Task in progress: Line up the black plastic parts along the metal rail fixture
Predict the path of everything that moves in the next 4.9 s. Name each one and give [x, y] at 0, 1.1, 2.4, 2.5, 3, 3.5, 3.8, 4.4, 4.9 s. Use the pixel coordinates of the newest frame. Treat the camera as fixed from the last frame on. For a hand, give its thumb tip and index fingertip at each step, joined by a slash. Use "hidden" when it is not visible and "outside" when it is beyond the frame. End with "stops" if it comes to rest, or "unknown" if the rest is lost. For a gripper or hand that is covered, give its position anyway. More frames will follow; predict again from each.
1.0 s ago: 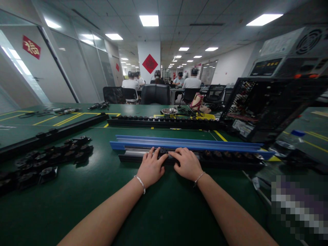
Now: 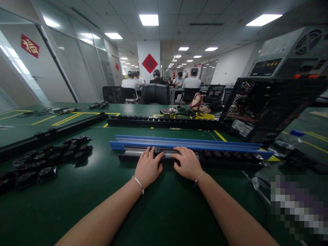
black plastic part with metal face: [158, 151] [154, 150] [147, 149] [146, 149] [145, 149] [143, 149] [142, 149] [139, 149] [137, 149]
left hand: [161, 164]/[164, 153] [163, 162]/[160, 149] [159, 160]/[152, 148] [158, 159]/[152, 148] [157, 159]/[150, 148] [156, 158]/[149, 148] [154, 158]/[148, 148] [151, 156]/[145, 148] [149, 155]/[143, 148]

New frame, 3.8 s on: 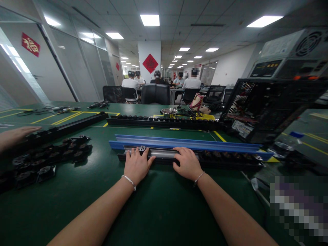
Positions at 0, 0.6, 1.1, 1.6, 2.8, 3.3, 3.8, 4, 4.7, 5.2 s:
black plastic part with metal face: [142, 149] [139, 149] [137, 149] [136, 149] [131, 148] [129, 149] [127, 148] [127, 148] [121, 148] [117, 147]
left hand: [154, 158]/[147, 148] [151, 156]/[145, 147] [149, 155]/[143, 148] [144, 153]/[142, 149] [137, 153]/[137, 148] [138, 156]/[137, 148] [136, 155]/[133, 147] [136, 155]/[133, 147] [128, 150]/[128, 146] [123, 149]/[124, 145]

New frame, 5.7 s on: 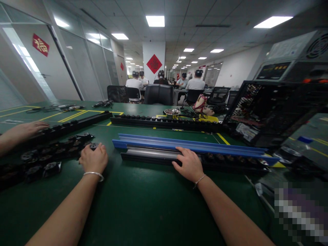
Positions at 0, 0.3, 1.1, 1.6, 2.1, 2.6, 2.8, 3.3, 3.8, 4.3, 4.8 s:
black plastic part with metal face: [94, 146] [68, 156] [70, 165] stops
left hand: [103, 145]/[101, 145] [86, 148]/[78, 154] [100, 146]/[92, 143] [162, 168]/[164, 155] [160, 166]/[163, 154] stops
right hand: [174, 162]/[177, 161] [174, 162]/[177, 161] [174, 162]/[176, 161] [175, 160]/[176, 161] [200, 151]/[204, 148] [205, 153]/[209, 152] [203, 152]/[206, 152] [201, 152]/[204, 152] [199, 152]/[201, 152] [195, 152]/[198, 153] [191, 152]/[194, 153]

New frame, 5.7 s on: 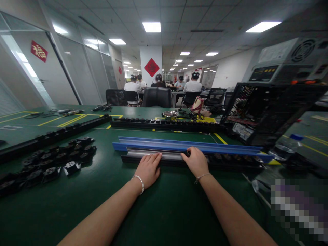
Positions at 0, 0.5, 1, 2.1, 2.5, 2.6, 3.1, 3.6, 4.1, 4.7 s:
black plastic part with metal face: [188, 153] [186, 153] [185, 154] [180, 155] [179, 155] [178, 155] [176, 155] [174, 155] [174, 155] [170, 155]
right hand: [184, 153]/[187, 152] [182, 154]/[185, 152] [182, 155]/[182, 150] [181, 157]/[184, 157] [180, 156]/[182, 155] [180, 156]/[181, 155] [180, 156]/[179, 156] [178, 157]/[176, 153] [179, 158]/[177, 156] [175, 160]/[172, 155]

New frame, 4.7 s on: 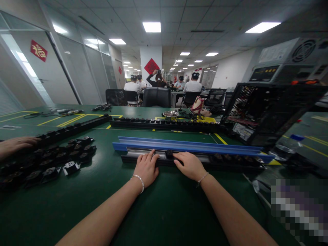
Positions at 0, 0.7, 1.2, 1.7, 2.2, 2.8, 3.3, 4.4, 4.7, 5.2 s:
black plastic part with metal face: [170, 155] [165, 155] [163, 154] [159, 153] [158, 153] [154, 152] [152, 151] [144, 151] [144, 151] [141, 151]
left hand: [156, 168]/[159, 156] [156, 169]/[162, 158] [157, 170]/[165, 157] [159, 170]/[165, 154] [158, 169]/[163, 154] [158, 168]/[159, 154] [158, 166]/[158, 153] [151, 165]/[149, 152] [153, 164]/[150, 151] [150, 158]/[147, 150]
right hand: [175, 160]/[172, 155] [172, 160]/[168, 155] [169, 167]/[167, 155] [167, 170]/[163, 157] [170, 168]/[165, 155] [171, 167]/[167, 157] stops

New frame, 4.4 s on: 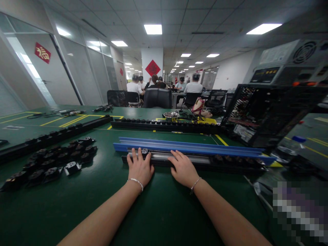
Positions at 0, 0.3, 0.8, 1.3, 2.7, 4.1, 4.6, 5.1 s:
black plastic part with metal face: [145, 152] [145, 152] [142, 151] [138, 151] [130, 150] [120, 149] [90, 150] [86, 155]
left hand: [152, 165]/[150, 153] [153, 165]/[150, 152] [150, 159]/[148, 151] [145, 156]/[144, 151] [136, 155]/[137, 150] [125, 151]/[127, 148] [97, 148]/[96, 149] [87, 151]/[78, 150]

